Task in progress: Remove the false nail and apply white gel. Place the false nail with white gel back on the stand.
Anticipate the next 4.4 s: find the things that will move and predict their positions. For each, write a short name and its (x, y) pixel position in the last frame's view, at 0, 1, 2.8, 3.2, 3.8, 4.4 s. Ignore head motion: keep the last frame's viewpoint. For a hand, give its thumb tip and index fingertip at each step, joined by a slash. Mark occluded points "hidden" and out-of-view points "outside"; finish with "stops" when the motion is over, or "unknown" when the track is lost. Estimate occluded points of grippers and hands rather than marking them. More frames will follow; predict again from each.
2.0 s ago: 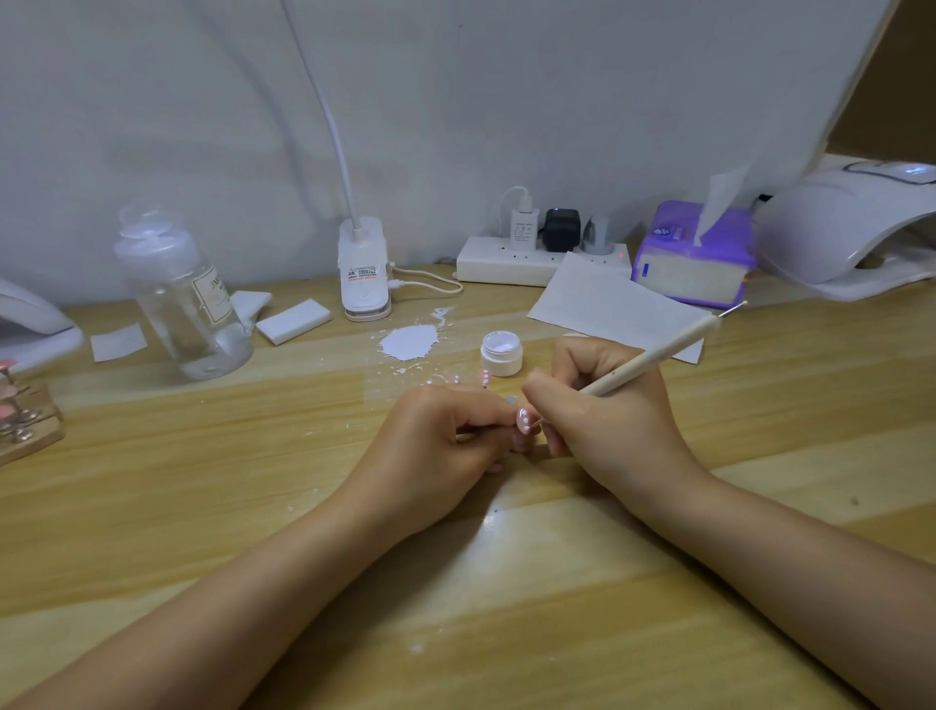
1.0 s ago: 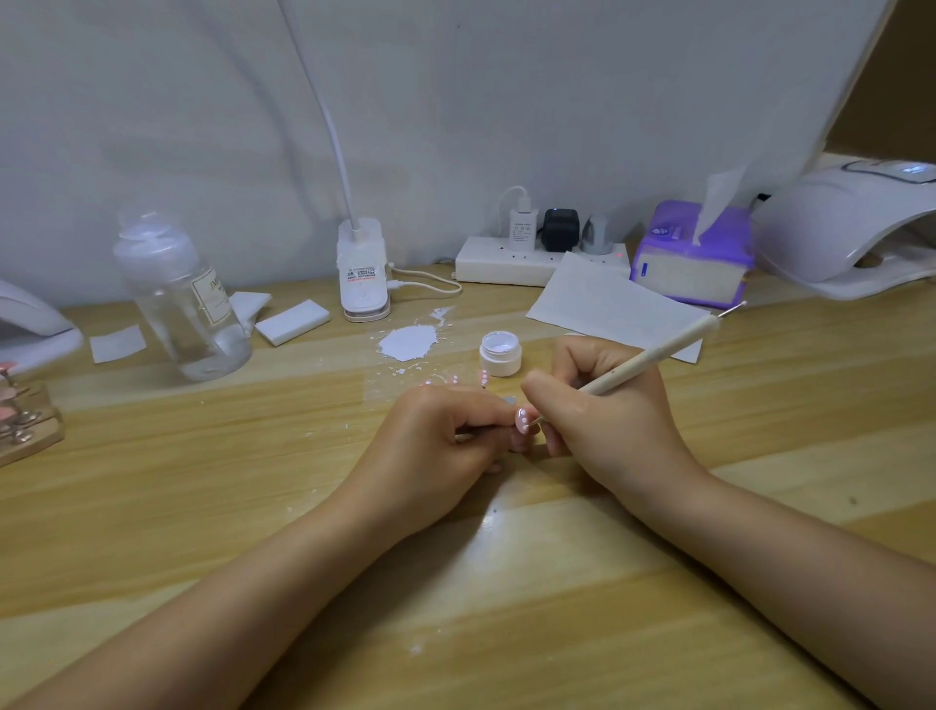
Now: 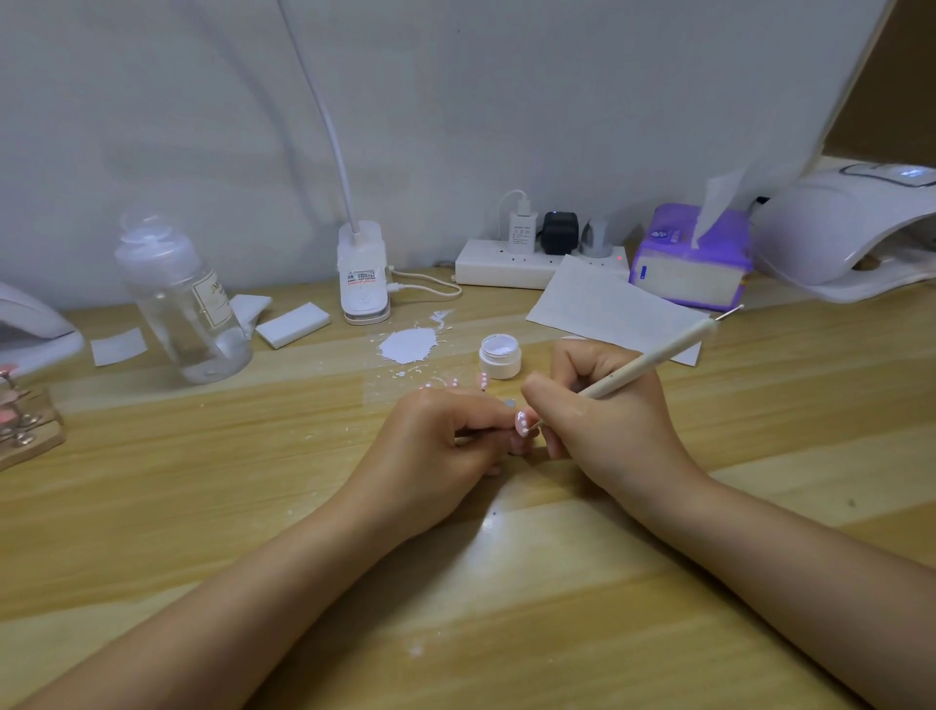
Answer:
white dotting tool: (643, 363) (634, 399) (588, 399) (585, 397) (600, 384) (608, 389)
pink false nail on metal holder: (522, 425) (510, 391) (504, 378) stops
left hand: (510, 430)/(531, 442) (522, 407)/(543, 392) unknown
right hand: (522, 388)/(571, 416) (512, 350)/(546, 335) (490, 387)/(517, 360) (491, 389)/(515, 361) (515, 372)/(534, 348) (534, 376)/(537, 357)

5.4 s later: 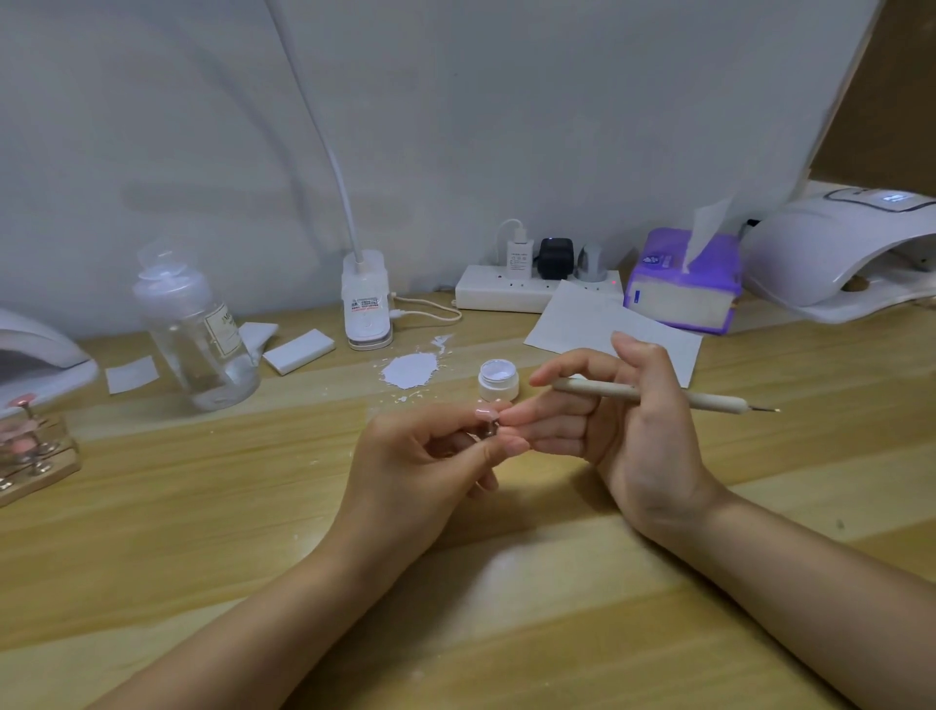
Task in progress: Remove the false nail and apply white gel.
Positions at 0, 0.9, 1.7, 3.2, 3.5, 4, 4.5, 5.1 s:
white dotting tool: (648, 395) (544, 309) (661, 388) (635, 389) stops
pink false nail on metal holder: (486, 416) (515, 442) (515, 441) (519, 452) stops
left hand: (525, 446)/(521, 419) (529, 457)/(544, 435) (524, 456)/(536, 447) (530, 462)/(553, 456) (529, 462)/(551, 455) (529, 464)/(560, 451) stops
right hand: (598, 325)/(532, 387) (486, 299)/(524, 341) (527, 350)/(564, 403) (518, 406)/(560, 430) (517, 407)/(560, 430) (520, 405)/(563, 433) stops

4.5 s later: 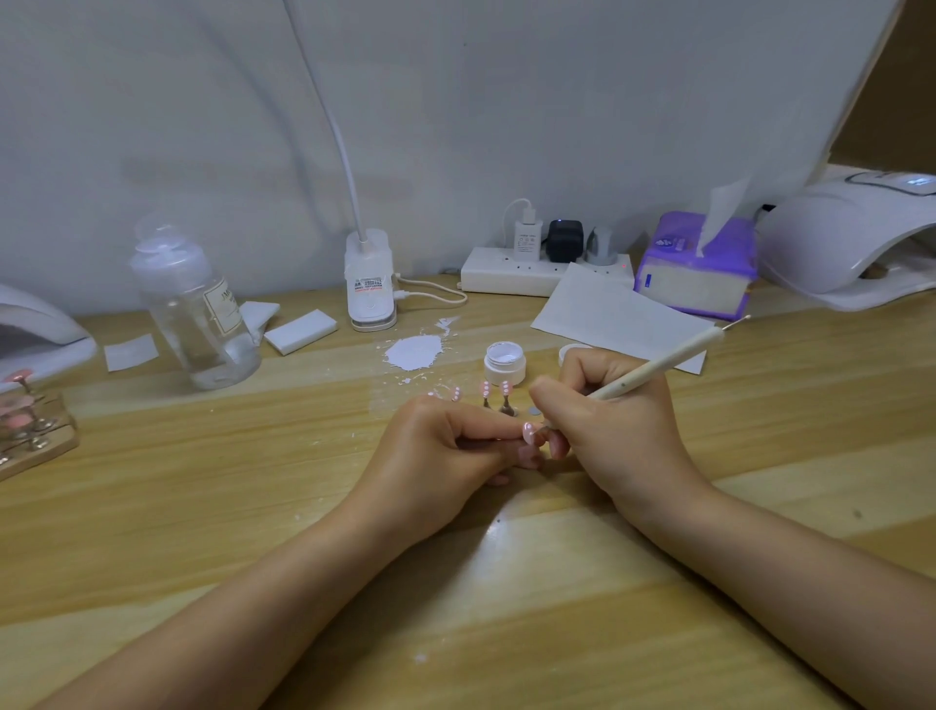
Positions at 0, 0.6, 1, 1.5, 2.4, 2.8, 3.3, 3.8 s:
white dotting tool: (648, 369) (647, 370) (647, 368) (653, 367) (646, 369) (646, 369) (647, 368) (719, 357)
left hand: (540, 448)/(570, 435) (540, 447)/(570, 440) (537, 447)/(567, 436) (541, 446)/(572, 437) (541, 445)/(568, 441) (540, 445)/(567, 441) (542, 446)/(567, 440) (531, 444)/(551, 438)
right hand: (527, 392)/(567, 421) (527, 391)/(569, 421) (528, 392)/(571, 418) (529, 384)/(577, 413) (525, 393)/(566, 419) (527, 393)/(567, 417) (529, 393)/(567, 420) (634, 267)/(566, 349)

